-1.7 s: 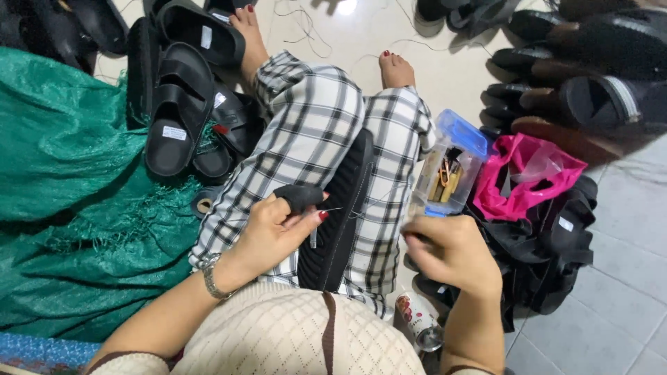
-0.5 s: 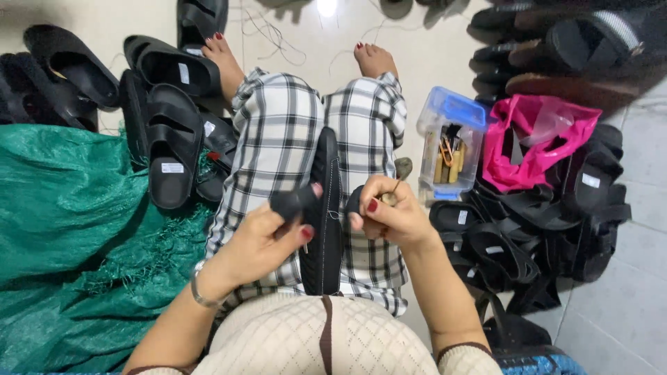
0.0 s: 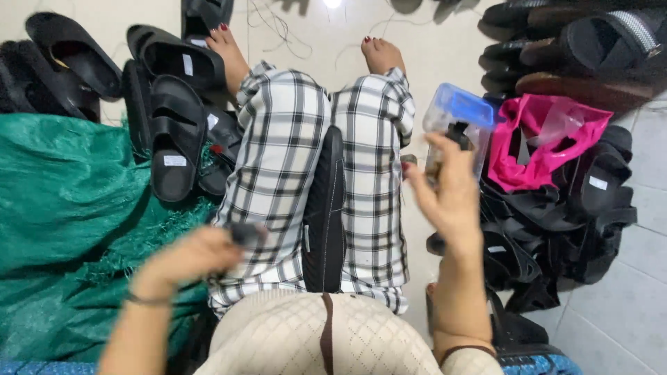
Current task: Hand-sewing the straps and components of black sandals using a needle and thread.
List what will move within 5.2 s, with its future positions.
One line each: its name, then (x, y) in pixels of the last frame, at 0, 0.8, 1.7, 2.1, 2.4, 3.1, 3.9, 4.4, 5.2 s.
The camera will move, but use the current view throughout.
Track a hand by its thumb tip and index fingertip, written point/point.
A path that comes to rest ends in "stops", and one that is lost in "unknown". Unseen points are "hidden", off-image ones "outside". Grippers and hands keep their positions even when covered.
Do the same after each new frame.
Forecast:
black sandal with stitched sole: (325, 211) (320, 210) (312, 210) (314, 217) (314, 218) (313, 215) (308, 225) (306, 224) (320, 224)
wooden-handled sewing awl: (435, 170) (369, 207) (338, 210) (335, 212) (335, 214) (389, 238) (357, 229) (356, 220) (374, 233)
thin sewing thread: hidden hidden (304, 217) (314, 210) (312, 210) (307, 213) (325, 210) (327, 207) (328, 217)
left hand: (239, 262)/(239, 267) (312, 239)/(321, 161) (288, 241)/(280, 233) (309, 235)/(309, 218) (303, 227)/(303, 213) (297, 235)/(277, 190) (313, 236)/(303, 193) (295, 217)/(296, 209) (295, 250)/(279, 250)
right hand: (411, 169)/(430, 135) (371, 223)/(339, 198) (342, 220)/(339, 206) (342, 219)/(335, 210) (343, 221)/(332, 210) (370, 254)/(373, 213) (361, 222)/(348, 204) (361, 209)/(353, 198) (357, 231)/(353, 225)

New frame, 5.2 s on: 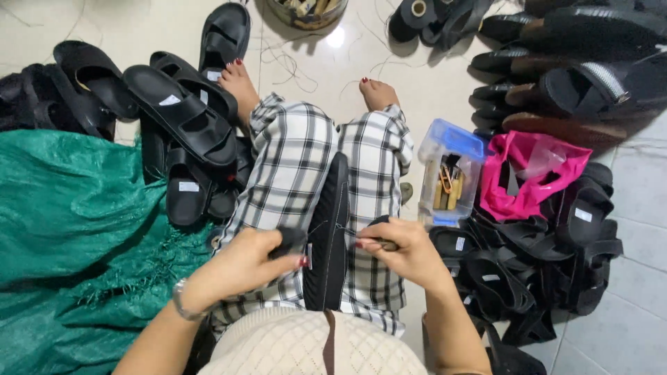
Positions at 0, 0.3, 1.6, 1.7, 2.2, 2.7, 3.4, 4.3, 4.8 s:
wooden-handled sewing awl: (379, 243) (389, 209) (376, 216) (375, 217) (363, 218) (351, 218) hidden hidden (379, 222)
thin sewing thread: (336, 226) (344, 225) hidden hidden hidden (330, 219) (322, 220) (336, 216) (337, 216)
left hand: (303, 258)/(287, 258) (335, 239)/(306, 243) (320, 247)/(328, 173) (319, 247)/(329, 176) (322, 245)/(326, 178) (306, 235)/(314, 227) (336, 242)/(320, 197) (326, 236)/(313, 197) (324, 238)/(310, 210)
right hand: (364, 240)/(359, 234) (372, 211)/(372, 214) (380, 228)/(349, 206) (380, 231)/(348, 205) (361, 232)/(339, 208) (359, 223)/(350, 211) (385, 243)/(343, 206) (439, 274)/(396, 225) (367, 221)/(369, 208)

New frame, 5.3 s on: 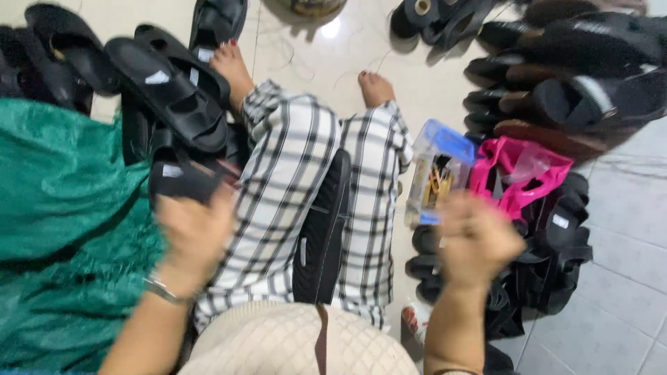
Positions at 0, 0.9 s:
wooden-handled sewing awl: (386, 217) (403, 206)
left hand: (236, 187)/(227, 197) (326, 245)/(287, 248)
right hand: (444, 208)/(439, 208) (383, 198)/(379, 208)

